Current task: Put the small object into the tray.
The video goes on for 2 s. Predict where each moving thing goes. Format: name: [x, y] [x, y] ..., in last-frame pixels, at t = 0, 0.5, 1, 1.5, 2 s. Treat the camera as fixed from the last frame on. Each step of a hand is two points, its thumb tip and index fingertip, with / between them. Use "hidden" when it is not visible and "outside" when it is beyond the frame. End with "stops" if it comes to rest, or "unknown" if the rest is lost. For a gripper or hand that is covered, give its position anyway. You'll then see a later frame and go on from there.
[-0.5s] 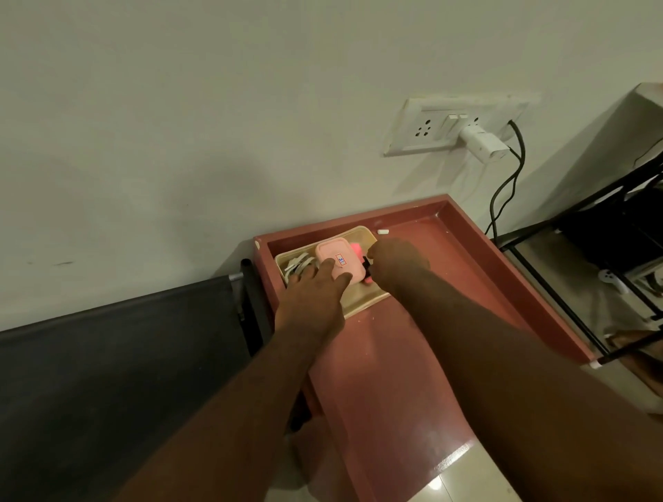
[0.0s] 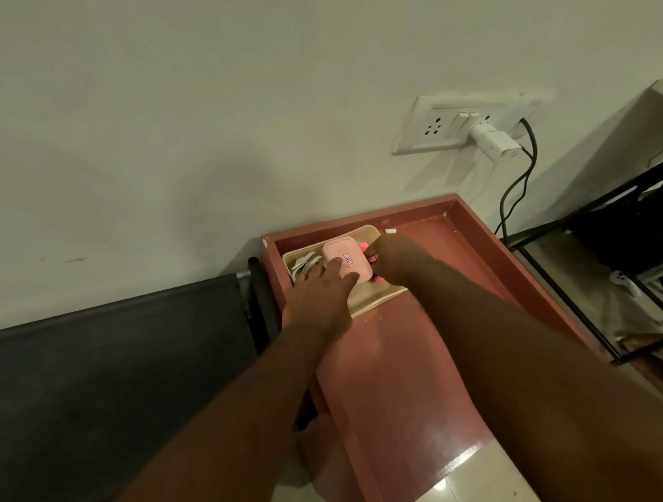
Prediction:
small white tape roll: hidden [376, 275] [372, 284] [368, 293] [368, 293]
right hand: [377, 272]/[369, 269] [371, 284]/[385, 261] [360, 292]/[378, 259] [374, 280]/[376, 270] [370, 277]/[379, 258]

